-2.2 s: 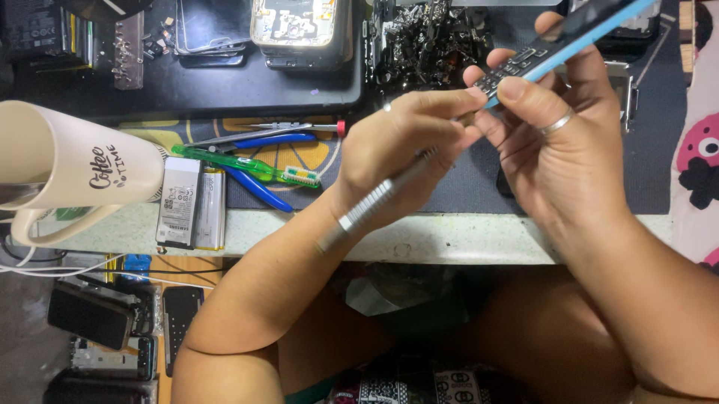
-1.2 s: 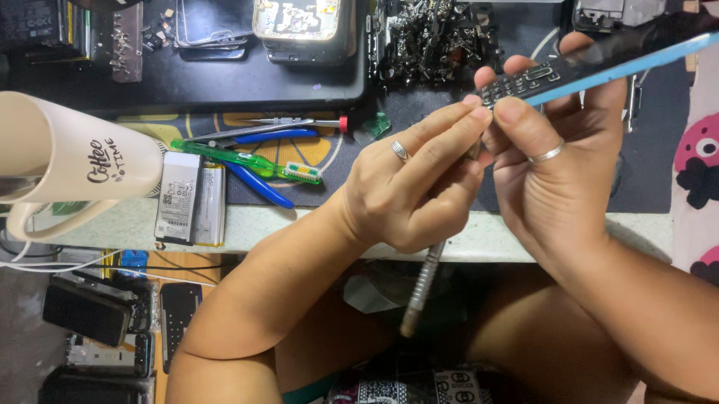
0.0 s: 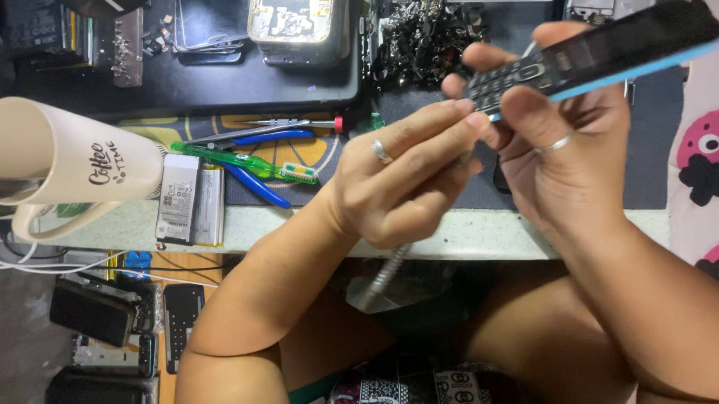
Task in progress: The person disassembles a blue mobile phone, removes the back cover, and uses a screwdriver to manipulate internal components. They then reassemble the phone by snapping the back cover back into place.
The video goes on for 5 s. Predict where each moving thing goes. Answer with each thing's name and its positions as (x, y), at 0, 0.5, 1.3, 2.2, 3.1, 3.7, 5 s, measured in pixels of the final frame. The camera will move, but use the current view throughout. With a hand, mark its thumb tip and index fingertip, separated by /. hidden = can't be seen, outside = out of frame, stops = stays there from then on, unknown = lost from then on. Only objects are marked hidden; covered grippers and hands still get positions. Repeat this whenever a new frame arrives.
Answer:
blue and black keypad phone: (590, 58) (579, 56) (583, 79) (572, 72) (578, 66) (575, 71) (566, 60)
silver metal craft knife: (413, 224) (395, 220) (429, 221) (361, 172) (412, 221) (391, 208) (423, 225)
left hand: (468, 146)/(432, 175) (464, 143)/(444, 154) (444, 136)/(413, 181) (460, 130)/(429, 131) (460, 136)/(437, 151) (459, 129)/(435, 136) (450, 140)/(416, 181)
right hand: (527, 97)/(543, 52) (546, 88)/(533, 54) (522, 92)/(538, 69) (504, 87)/(534, 54) (517, 80)/(539, 59) (496, 86)/(538, 59) (519, 97)/(527, 66)

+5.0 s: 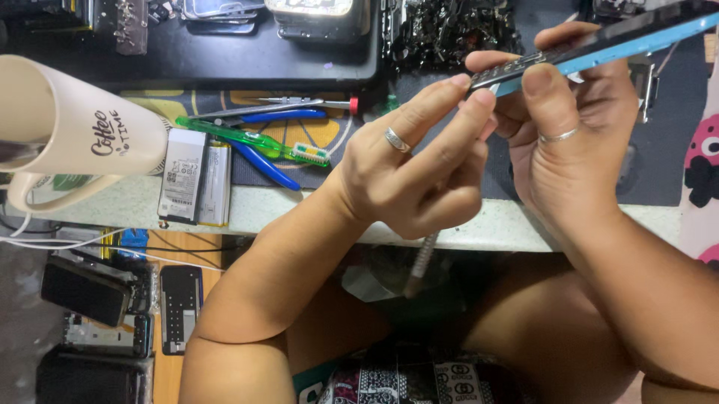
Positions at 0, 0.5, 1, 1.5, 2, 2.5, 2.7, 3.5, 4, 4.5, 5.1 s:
blue and black keypad phone: (593, 47) (592, 55) (571, 41) (582, 44) (590, 53) (587, 46) (591, 53) (576, 54) (569, 58) (570, 51) (569, 50)
silver metal craft knife: (438, 213) (374, 168) (404, 203) (372, 165) (434, 225) (411, 209) (426, 217) (427, 222) (433, 219) (389, 172) (369, 174)
left hand: (470, 126)/(433, 168) (484, 122)/(445, 119) (491, 129)/(463, 138) (483, 136)/(446, 120) (480, 129)/(457, 156) (494, 128)/(474, 137) (490, 130)/(467, 144) (488, 129)/(466, 146) (490, 126)/(474, 138) (482, 112)/(449, 119) (465, 118)/(439, 119)
right hand: (543, 84)/(550, 53) (532, 78)/(543, 52) (579, 55)/(559, 18) (585, 65)/(578, 14) (576, 80)/(590, 36) (579, 75)/(577, 26) (568, 83)/(591, 35) (547, 88)/(580, 40) (547, 79)/(578, 41) (582, 48)/(581, 34) (615, 42)/(574, 43)

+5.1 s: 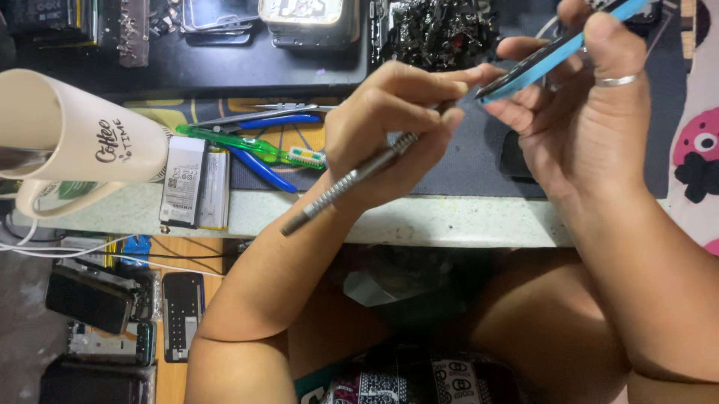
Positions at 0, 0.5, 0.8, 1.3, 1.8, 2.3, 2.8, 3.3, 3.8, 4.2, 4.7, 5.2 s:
blue and black keypad phone: (562, 45) (573, 40) (577, 40) (590, 49) (596, 55) (548, 40) (367, 168) (367, 168) (382, 175) (446, 135) (504, 101) (517, 77)
silver metal craft knife: (367, 169) (391, 176) (386, 181) (389, 186) (397, 189) (369, 173) (371, 82) (314, 83) (330, 112) (349, 118) (396, 127) (404, 147)
left hand: (461, 113)/(436, 114) (478, 127)/(446, 126) (477, 122)/(446, 128) (477, 127)/(443, 133) (472, 122)/(444, 131) (464, 110)/(438, 111) (406, 45)/(394, 48) (381, 34)/(366, 42) (401, 51)/(379, 64) (428, 46)/(393, 48) (502, 71)/(472, 62) (494, 101)/(470, 91)
right hand: (606, 38)/(567, 40) (604, 41)/(566, 31) (606, 47)/(576, 24) (605, 76)/(622, 22) (610, 86)/(639, 31) (589, 42)/(553, 25) (384, 210)/(406, 125) (407, 197)/(413, 106) (399, 185)/(426, 130) (439, 161)/(501, 67) (486, 118)/(545, 42) (485, 109)/(547, 53)

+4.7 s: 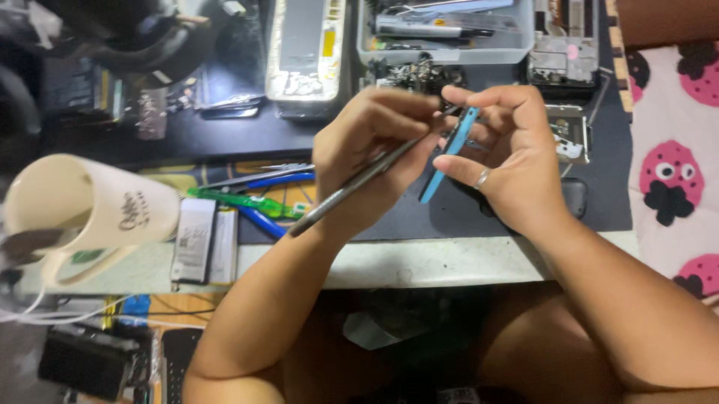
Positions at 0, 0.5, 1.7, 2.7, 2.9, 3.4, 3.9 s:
blue and black keypad phone: (449, 151) (455, 133) (445, 139) (444, 132) (445, 131) (452, 122) (448, 121)
silver metal craft knife: (365, 177) (376, 193) (395, 239) (384, 199) (365, 191) (381, 185) (380, 190)
left hand: (442, 130)/(418, 126) (444, 151)/(423, 145) (440, 174)/(422, 173) (439, 151)/(420, 151) (435, 145)/(409, 143) (443, 147)/(422, 142) (443, 144)/(420, 143)
right hand: (443, 163)/(478, 104) (441, 157)/(480, 112) (435, 172)/(465, 127) (445, 154)/(477, 112) (446, 144)/(477, 103) (449, 140)/(481, 97) (445, 139)/(476, 101)

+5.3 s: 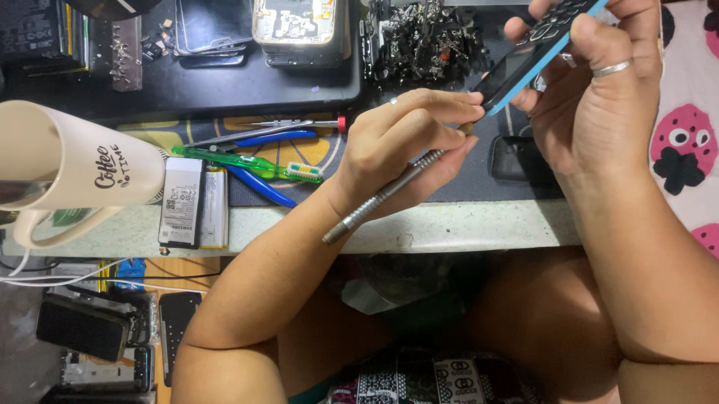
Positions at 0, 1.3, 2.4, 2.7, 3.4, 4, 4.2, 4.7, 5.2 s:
blue and black keypad phone: (544, 45) (554, 40) (558, 42) (561, 46) (560, 39) (552, 40) (557, 39) (565, 39) (571, 41)
silver metal craft knife: (393, 185) (415, 217) (395, 192) (426, 211) (396, 189) (399, 196) (403, 195) (401, 194) (395, 190)
left hand: (471, 140)/(452, 137) (468, 132)/(448, 147) (464, 128)/(438, 133) (465, 123)/(438, 143) (461, 132)/(438, 133) (461, 124)/(438, 130) (464, 124)/(442, 131) (466, 136)/(443, 140) (464, 132)/(440, 136)
right hand: (581, 29)/(591, 11) (501, 71)/outside (506, 108)/outside (501, 112)/(680, 20) (505, 102)/(688, 17) (504, 98)/(676, 15) (504, 98)/(674, 19) stops

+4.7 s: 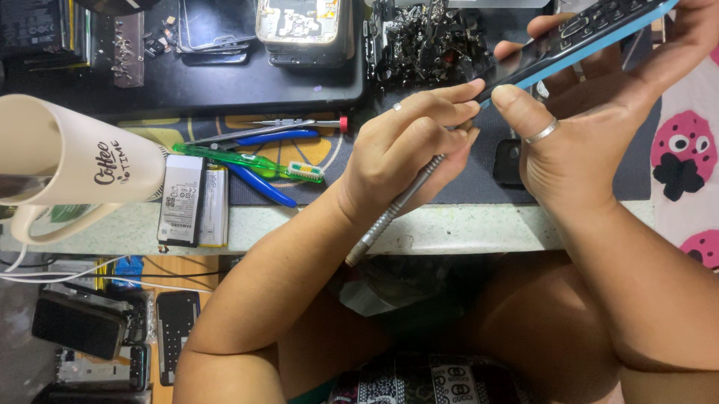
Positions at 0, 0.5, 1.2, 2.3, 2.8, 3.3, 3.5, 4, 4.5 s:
blue and black keypad phone: (579, 42) (585, 44) (583, 42) (571, 46) (580, 49) (588, 45) (571, 49) (565, 49) (558, 48)
silver metal craft knife: (407, 194) (400, 190) (439, 211) (406, 189) (399, 185) (443, 212) (429, 210) (386, 165) (392, 178)
left hand: (474, 137)/(451, 141) (472, 133)/(448, 137) (471, 131)/(451, 155) (481, 124)/(456, 130) (477, 131)/(450, 136) (483, 129)/(455, 152) (478, 122)/(451, 143) (470, 125)/(443, 123) (463, 128)/(442, 127)
right hand: (514, 99)/(699, 24) (514, 99)/(697, 28) (509, 100)/(683, 36) (495, 105)/(646, 37) (500, 103)/(675, 15) (500, 103)/(679, 9) (492, 96)/(666, 7) (509, 86)/outside (514, 81)/outside

